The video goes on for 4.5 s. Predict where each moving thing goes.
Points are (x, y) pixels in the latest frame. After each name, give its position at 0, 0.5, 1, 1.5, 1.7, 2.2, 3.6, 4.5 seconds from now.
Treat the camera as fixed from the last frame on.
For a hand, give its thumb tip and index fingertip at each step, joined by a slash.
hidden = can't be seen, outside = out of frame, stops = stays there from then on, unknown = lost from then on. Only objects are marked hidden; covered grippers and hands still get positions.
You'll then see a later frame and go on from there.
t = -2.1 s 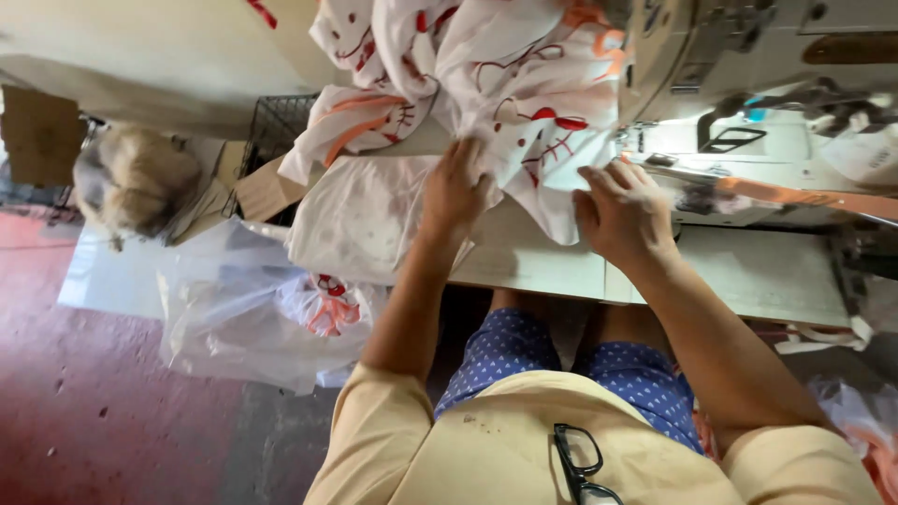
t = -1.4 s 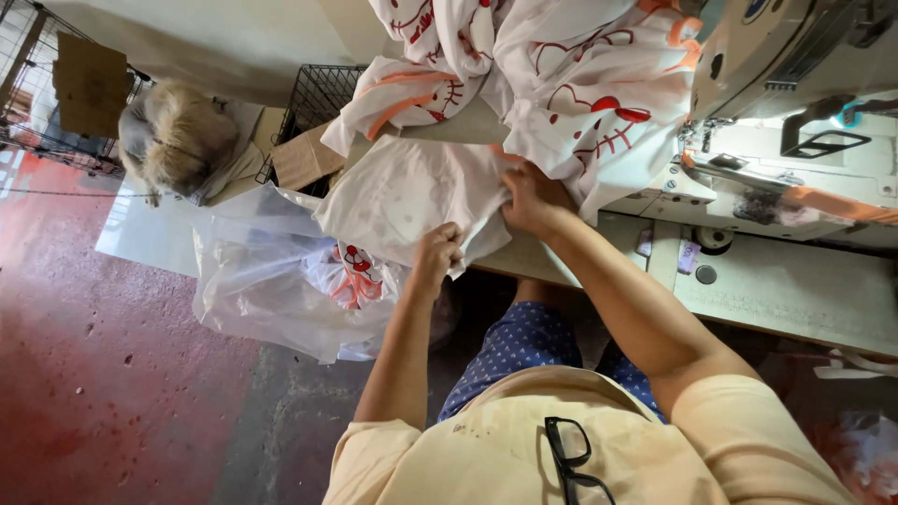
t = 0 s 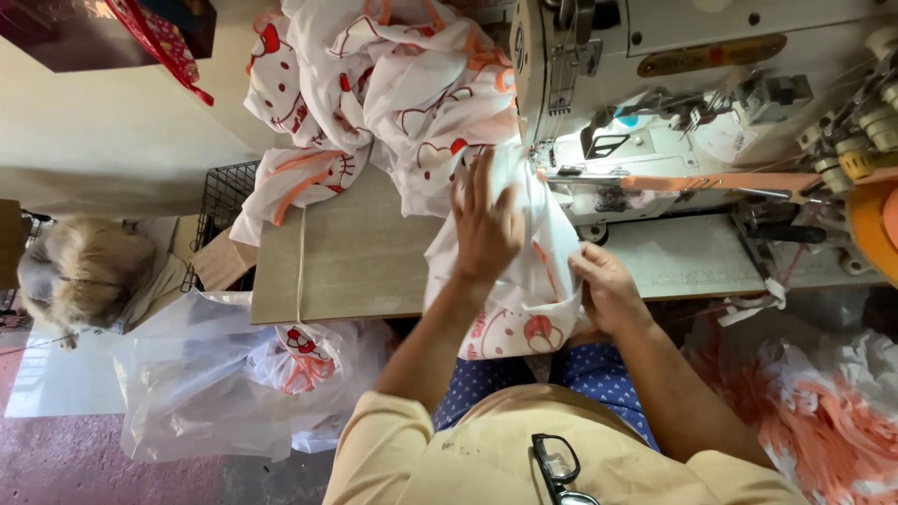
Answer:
bunch of white Hello Kitty shirts with orange trim: (379, 77) (379, 77) (379, 77) (379, 77) (379, 77) (379, 77) (363, 67) (328, 179)
white Hello Kitty shirt with orange trim: (512, 267) (477, 237) (473, 219) (477, 234) (475, 243) (468, 238) (379, 259) (379, 259)
left hand: (511, 202)/(514, 192) (455, 203)/(441, 181) (487, 161)/(494, 131) (521, 319)/(537, 306) (526, 301)/(527, 232) (483, 310)/(494, 261) (349, 133)/(320, 110) (240, 325)/(233, 326)
right hand: (574, 258)/(568, 260) (565, 296)/(562, 301) (531, 234)/(529, 239) (541, 241)/(540, 231) (548, 269)/(541, 253) (556, 300)/(552, 279) (550, 282)/(536, 265) (339, 120)/(357, 115)

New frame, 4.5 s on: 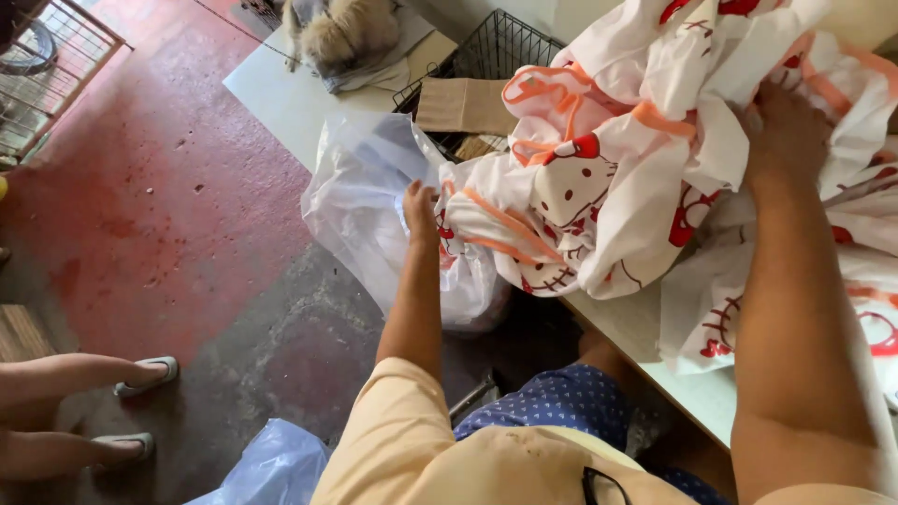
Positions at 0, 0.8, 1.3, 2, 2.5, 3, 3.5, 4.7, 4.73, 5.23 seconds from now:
bunch of white Hello Kitty shirts with orange trim: (652, 154) (629, 145) (607, 152) (479, 191) (470, 204) (436, 192) (479, 223) (488, 208) (486, 203) (516, 172)
white Hello Kitty shirt with orange trim: outside outside outside outside outside outside outside (608, 214) (610, 209) (617, 191)
clear plastic bag: (393, 224) (397, 206) (402, 219) (348, 222) (354, 215) (407, 259) (416, 247) (388, 221) stops
black smartphone: hidden hidden hidden hidden hidden hidden (836, 178) hidden hidden (870, 199)
left hand: (431, 191)/(420, 181) (416, 172)/(409, 170) (398, 262)/(381, 232) (374, 273)/(348, 233) (375, 270)/(349, 235) (370, 268)/(340, 227) (377, 259)/(348, 224) (558, 218)/(567, 176) (558, 217)/(565, 174) (564, 206)/(560, 167)
right hand: (727, 103)/(743, 108) (710, 140)/(736, 113) (740, 74)/(736, 51) (463, 214)/(481, 194) (520, 188)/(549, 133) (428, 218)/(418, 198) (476, 220)/(466, 206) (811, 161)/(886, 108) (818, 166)/(892, 112) (855, 163)/outside

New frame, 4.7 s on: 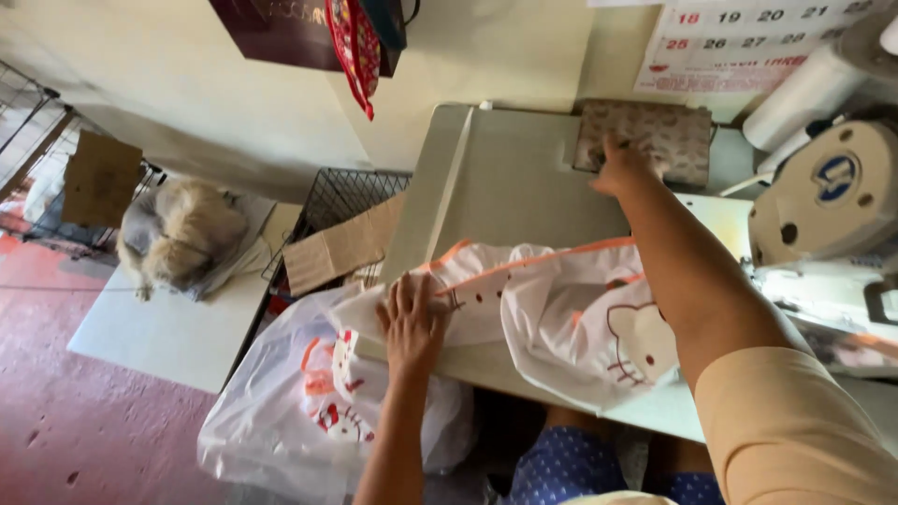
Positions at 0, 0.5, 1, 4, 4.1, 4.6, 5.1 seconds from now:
bunch of white Hello Kitty shirts with orange trim: (368, 344) (377, 345) (368, 336) hidden hidden (355, 385) (355, 385)
white Hello Kitty shirt with orange trim: (470, 292) (452, 202) (471, 201) hidden hidden hidden (518, 303)
black smartphone: hidden (637, 185) (650, 127) hidden hidden hidden hidden
left hand: (441, 314)/(427, 277) (440, 303)/(420, 274) (429, 308)/(411, 273) (561, 347)/(562, 353) (525, 340)/(521, 329) (655, 389)/(668, 375) outside/(817, 401)
right hand: (590, 183)/(606, 132) (611, 169)/(627, 125) (643, 113)/(672, 88) outside outside outside outside

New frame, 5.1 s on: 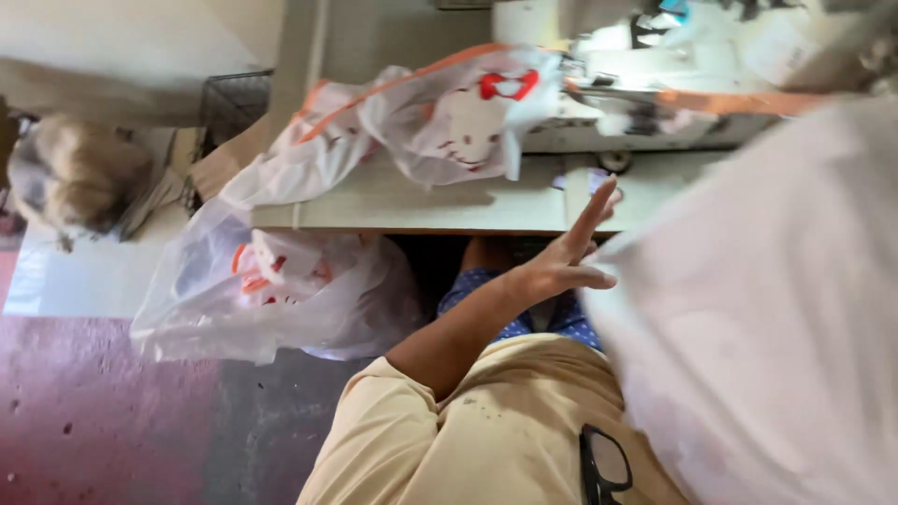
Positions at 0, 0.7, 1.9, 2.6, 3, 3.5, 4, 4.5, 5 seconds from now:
stack of white sleeveless shirts with orange trim: (765, 309) (335, 188) (357, 168) stops
white Hello Kitty shirt with orange trim: hidden (489, 282) (663, 304) (532, 279) (517, 186) (528, 210) (530, 194) (539, 205) (552, 210)
left hand: (608, 282)/(608, 186) (324, 259)/(274, 240) (480, 255)/(484, 199) (460, 240)/(463, 223) (517, 101)/(515, 40) (535, 137)/(542, 133) (529, 124)/(533, 104) (558, 150)/(558, 139) (573, 165)/(573, 124)
right hand: (776, 430)/(820, 433) (317, 82)/(264, 76) (663, 331)/(700, 352) (580, 307)/(562, 258) (541, 205)/(528, 177) (551, 181)/(544, 174) (547, 167)/(541, 152) (579, 232)/(571, 243) (593, 238)/(586, 249)

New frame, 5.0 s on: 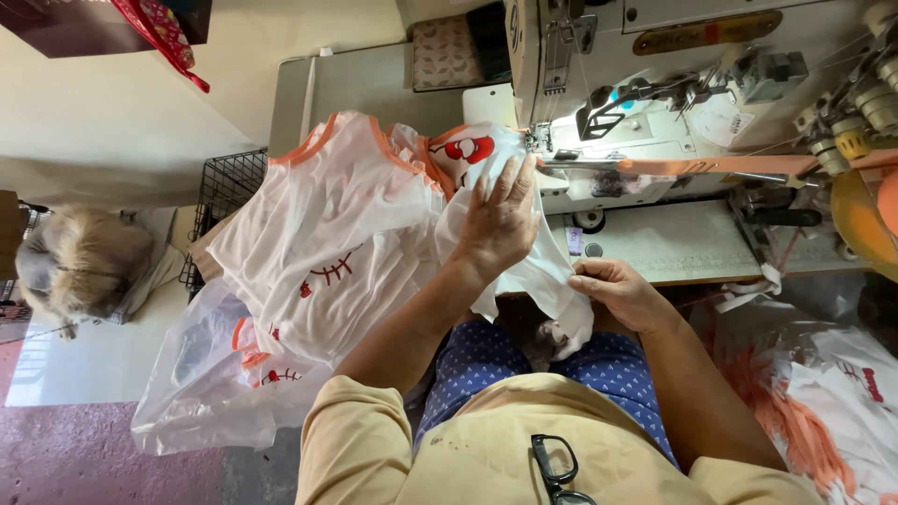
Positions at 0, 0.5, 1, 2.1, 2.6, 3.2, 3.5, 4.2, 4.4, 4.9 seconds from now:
white Hello Kitty shirt with orange trim: (526, 260) (528, 231) (514, 197) (543, 251) (515, 226) (499, 153) (482, 144) (479, 111) (484, 185) (619, 260)
left hand: (538, 211)/(533, 173) (518, 201)/(517, 181) (481, 200)/(466, 182) (513, 289)/(519, 292) (486, 248)/(500, 249) (502, 135)/(498, 132) (521, 180)/(524, 155) (472, 127)/(486, 110) (512, 237)/(525, 228) (542, 334)/(543, 315)
right hand: (568, 279)/(564, 291) (567, 253)/(563, 262) (561, 267)/(557, 277) (692, 248)/(691, 235) (558, 228)/(552, 236) (547, 212)/(540, 215) (551, 228)/(558, 193) (549, 215)/(544, 190) (552, 230)/(534, 215) (669, 237)/(686, 251)

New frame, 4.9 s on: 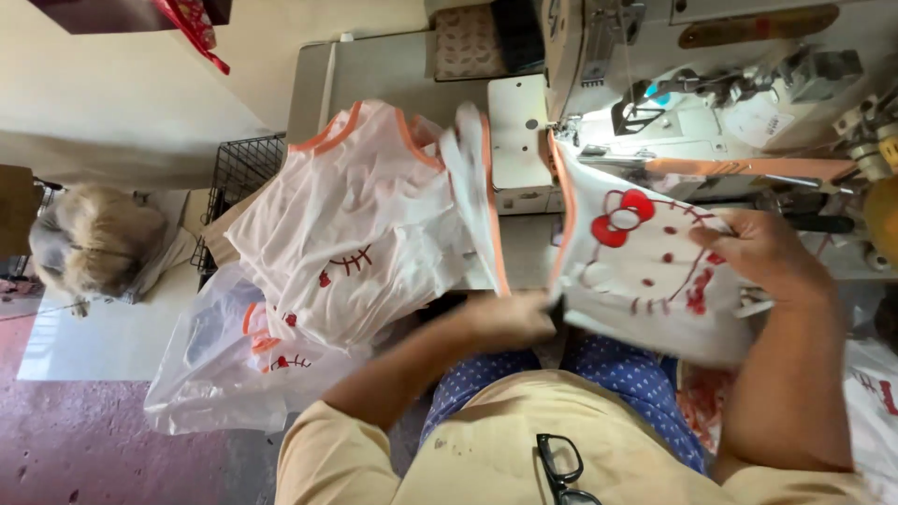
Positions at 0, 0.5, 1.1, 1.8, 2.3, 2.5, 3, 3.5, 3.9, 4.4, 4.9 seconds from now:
white Hello Kitty shirt with orange trim: (631, 252) (445, 218) (496, 185) (514, 179) (523, 212) (514, 201) (520, 209) (522, 195) (534, 196) (525, 194) (511, 127)
left hand: (551, 324)/(552, 306) (490, 299)/(499, 280) (543, 193)/(540, 194) (538, 183)/(542, 198) (544, 208)/(539, 162) (541, 212)/(535, 149) (540, 228)/(537, 172) (520, 150)/(513, 114) (535, 192)/(538, 162) (496, 233)/(506, 214) (488, 113)/(497, 95)
right hand: (683, 230)/(700, 245) (492, 229)/(489, 227) (552, 214)/(554, 190) (602, 227)/(596, 227) (573, 267)/(557, 272) (567, 198)/(564, 221) (576, 251)/(564, 254) (568, 250)/(558, 258) (574, 232)/(570, 208) (576, 226)/(576, 196) (557, 178)/(552, 172)

